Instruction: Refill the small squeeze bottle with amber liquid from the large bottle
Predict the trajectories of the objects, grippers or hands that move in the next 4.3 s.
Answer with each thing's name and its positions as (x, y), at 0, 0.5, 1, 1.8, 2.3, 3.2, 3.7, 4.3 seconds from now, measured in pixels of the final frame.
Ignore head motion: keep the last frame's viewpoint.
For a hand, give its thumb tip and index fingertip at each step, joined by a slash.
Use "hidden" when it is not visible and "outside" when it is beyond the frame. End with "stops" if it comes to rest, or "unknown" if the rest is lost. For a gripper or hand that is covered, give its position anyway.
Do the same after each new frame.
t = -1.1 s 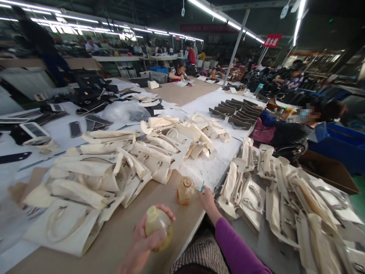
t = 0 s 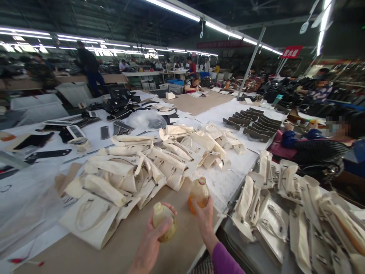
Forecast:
small squeeze bottle: (164, 222) (176, 220) (181, 230) (212, 238) (234, 249) (252, 258) (248, 256) (247, 257)
large plastic bottle of amber liquid: (199, 196) (209, 224) (228, 206) (272, 248) outside outside outside outside
left hand: (171, 218)/(170, 210) (187, 223)/(178, 205) (187, 248)/(188, 220) (225, 268)/(224, 227) outside/(238, 240) outside/(257, 249) outside/(252, 247) outside/(252, 249)
right hand: (196, 199)/(204, 193) (213, 219)/(212, 204) (238, 203)/(234, 194) (276, 261)/(278, 230) outside/(318, 252) outside outside/(349, 273) outside/(344, 268)

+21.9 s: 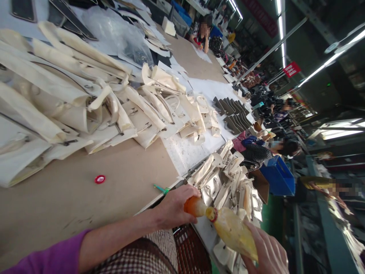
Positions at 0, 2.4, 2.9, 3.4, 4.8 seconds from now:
small squeeze bottle: (194, 206) (157, 158) stops
large plastic bottle of amber liquid: (235, 232) hidden hidden (213, 223) (205, 217)
red bottle cap: (100, 180) (100, 180) (100, 180) (106, 184) (215, 196)
left hand: (197, 226)/(201, 201) (152, 167)/(153, 151) (126, 206)/(134, 194) (120, 188)/(117, 184) (222, 206)/(219, 193)

